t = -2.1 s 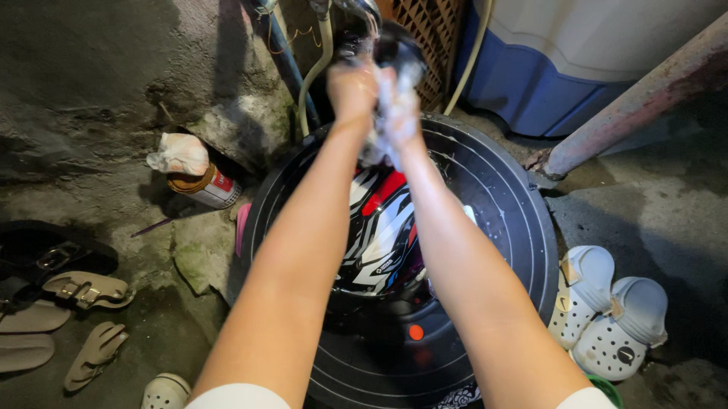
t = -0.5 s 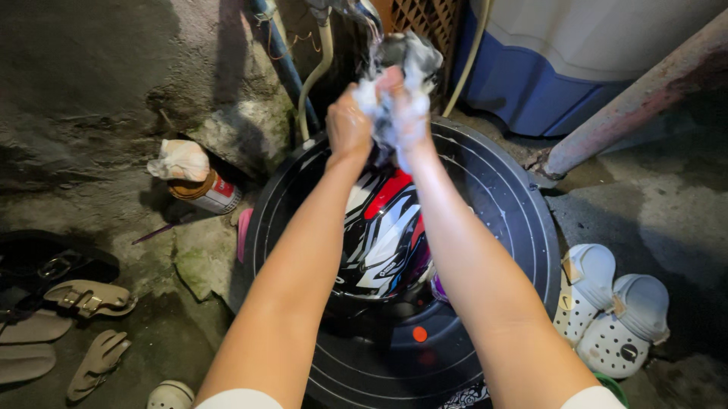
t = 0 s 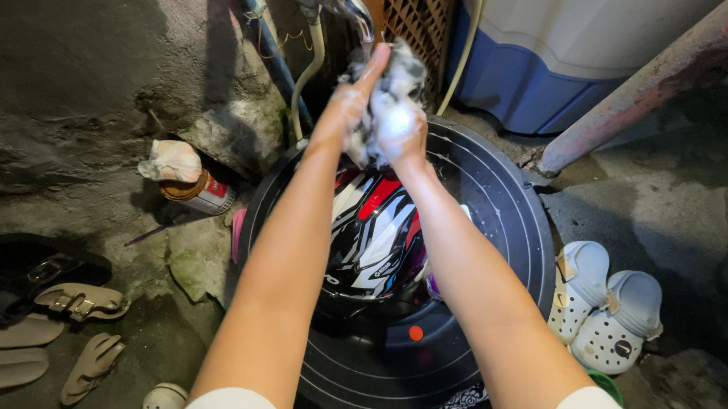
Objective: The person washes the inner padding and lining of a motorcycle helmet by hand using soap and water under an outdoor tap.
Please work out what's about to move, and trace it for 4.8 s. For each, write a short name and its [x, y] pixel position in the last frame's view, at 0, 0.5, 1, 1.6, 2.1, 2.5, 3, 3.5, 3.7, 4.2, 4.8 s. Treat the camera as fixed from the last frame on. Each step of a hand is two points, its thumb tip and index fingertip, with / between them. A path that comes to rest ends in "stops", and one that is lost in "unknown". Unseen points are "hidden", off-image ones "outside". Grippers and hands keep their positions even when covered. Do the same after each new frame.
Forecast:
black and red helmet liner padding: [387, 100] [393, 94] [389, 94] [387, 106] [370, 111] [380, 114] [400, 100] [401, 96] [392, 74] [399, 90] [381, 114]
left hand: [376, 54]/[366, 83] [396, 115]/[379, 101] [368, 59]/[347, 74] [376, 76]/[377, 73] [345, 101]/[346, 91] [359, 96]/[349, 104] [392, 52]/[380, 56] [391, 80]/[369, 69] [370, 57]/[352, 53] [405, 106]/[376, 69] [372, 64]/[369, 90]
right hand: [381, 106]/[378, 98] [414, 75]/[387, 83] [390, 84]/[388, 89] [405, 74]/[397, 84] [388, 94]/[391, 90] [400, 87]/[401, 85] [405, 75]/[397, 73] [423, 63]/[407, 70] [380, 81]/[391, 74] [419, 71]/[407, 73] [384, 95]/[387, 107]

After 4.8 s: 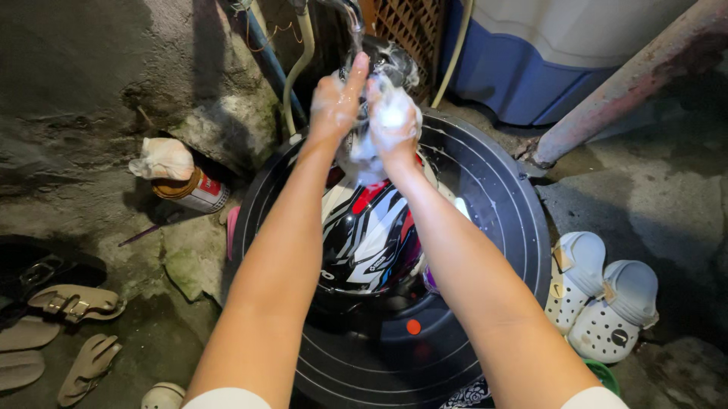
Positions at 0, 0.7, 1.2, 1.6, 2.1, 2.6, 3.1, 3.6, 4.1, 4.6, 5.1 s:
black and red helmet liner padding: [373, 108] [376, 113] [371, 104] [379, 110] [368, 104] [372, 104] [387, 104] [366, 86] [378, 96] [384, 90] [382, 83]
left hand: [363, 56]/[360, 84] [385, 72]/[371, 73] [371, 50]/[365, 68] [383, 73]/[371, 76] [330, 24]/[358, 48] [364, 45]/[356, 42] [391, 67]/[363, 64] [328, 33]/[346, 75] [395, 82]/[339, 54] [368, 36]/[376, 51] [371, 28]/[369, 44]
right hand: [375, 88]/[379, 101] [383, 78]/[397, 54] [379, 63]/[380, 60] [397, 44]/[396, 66] [352, 58]/[365, 47] [387, 47]/[389, 62] [415, 42]/[407, 67] [363, 76]/[404, 31] [395, 78]/[393, 72] [389, 63]/[403, 61] [400, 43]/[392, 46]

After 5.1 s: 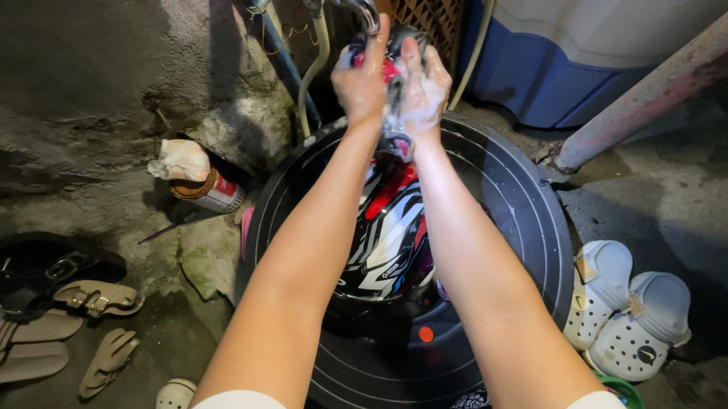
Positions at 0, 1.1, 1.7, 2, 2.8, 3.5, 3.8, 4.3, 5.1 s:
black and red helmet liner padding: [391, 85] [380, 106] [393, 106] [398, 102] [416, 78] [402, 103] [390, 100] [376, 102] [372, 101]
left hand: [380, 29]/[379, 46] [360, 50]/[367, 61] [373, 37]/[384, 41] [374, 75]/[329, 50] [365, 63]/[372, 56] [428, 79]/[370, 14] [397, 54]/[367, 46] [355, 34]/[347, 36] [344, 31]/[353, 32]
right hand: [409, 45]/[401, 47] [394, 59]/[393, 69] [376, 116]/[396, 47] [404, 83]/[412, 75] [444, 62]/[453, 50] [426, 74]/[417, 56] [416, 45]/[402, 55] [385, 61]/[404, 32] [364, 88]/[399, 29]

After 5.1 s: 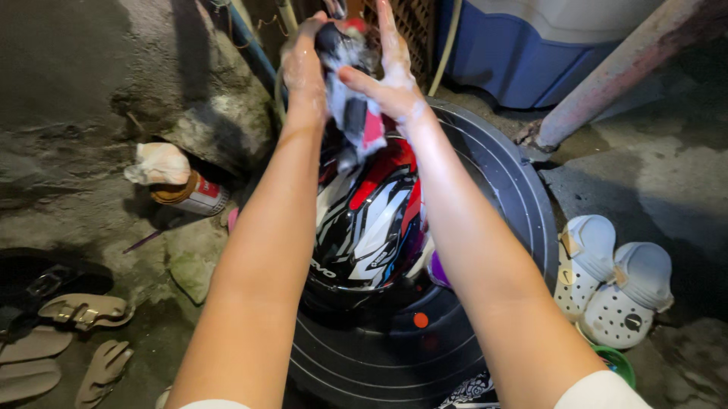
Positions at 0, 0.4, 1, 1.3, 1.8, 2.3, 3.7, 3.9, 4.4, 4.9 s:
black and red helmet liner padding: [353, 93] [369, 105] [362, 107] [371, 109] [376, 104] [367, 104] [377, 125] [392, 131] [385, 137] [394, 118]
left hand: [318, 22]/[328, 23] [346, 45]/[350, 32] [325, 44]/[333, 54] [336, 35]/[344, 32] [370, 48]/[314, 21] [336, 56]/[340, 60] [369, 44]/[382, 72] [389, 47]/[393, 84] [371, 49]/[379, 76] [367, 63]/[378, 82]
right hand: [343, 81]/[375, 17] [352, 77]/[362, 48] [352, 79]/[369, 68] [352, 89]/[362, 37] [370, 66]/[375, 73] [362, 60]/[361, 79] [346, 137]/[363, 98] [373, 122]/[387, 103] [371, 105]/[400, 87] [403, 108]/[400, 88]

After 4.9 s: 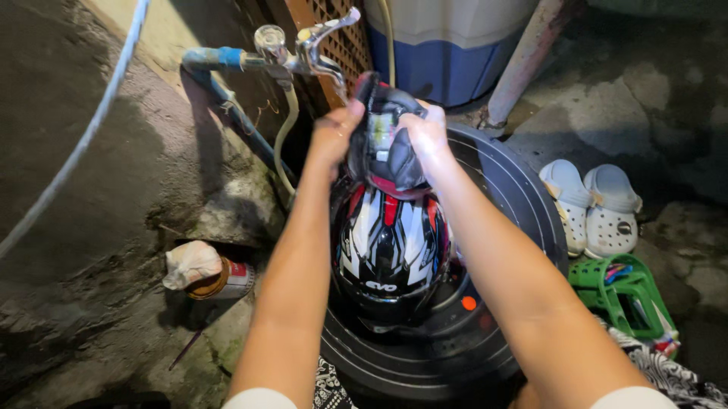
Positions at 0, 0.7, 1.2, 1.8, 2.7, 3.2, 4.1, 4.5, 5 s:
black and red helmet liner padding: [389, 139] [372, 149] [371, 151] [370, 141] [374, 129] [366, 125] [359, 134] [350, 134] [328, 159]
left hand: [353, 103]/[360, 117] [345, 115]/[342, 132] [355, 92]/[347, 114] [350, 74]/[346, 104] [323, 131]/[359, 121] [337, 99]/[351, 88] [362, 139]/[349, 130] [357, 138]/[344, 139] [309, 151]/[304, 161]
right hand: [397, 127]/[388, 113] [356, 110]/[354, 112] [365, 108]/[362, 122] [360, 124]/[360, 111] [395, 99]/[382, 100] [375, 107]/[366, 110] [363, 119]/[356, 129] [355, 119]/[366, 135] [325, 137]/[330, 151]

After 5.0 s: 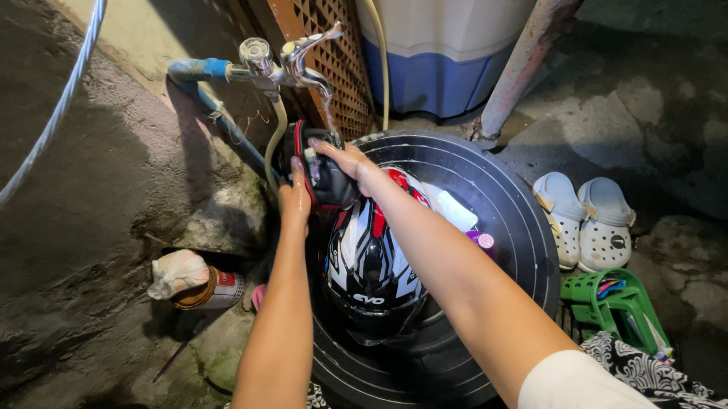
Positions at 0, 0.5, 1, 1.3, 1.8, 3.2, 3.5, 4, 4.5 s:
black and red helmet liner padding: [321, 166] [364, 136] [390, 160] [414, 155] stops
chrome tap lever: [315, 39] [315, 39] [319, 60] hidden hidden [408, 144] [408, 144] hidden hidden
left hand: [301, 158]/[297, 168] [345, 126]/[341, 112] [346, 65]/[345, 43] [353, 64]/[350, 41] [345, 79]/[346, 63] [487, 170]/[463, 138] [572, 172]/[543, 126] [671, 220]/[695, 178] outside
right hand: [317, 145]/[322, 158] [368, 152]/[365, 114] [365, 182]/[365, 136] [336, 160]/[331, 143] [325, 115]/[321, 125] [477, 194]/[518, 136] [539, 189]/[609, 128] [689, 229]/[718, 188] outside

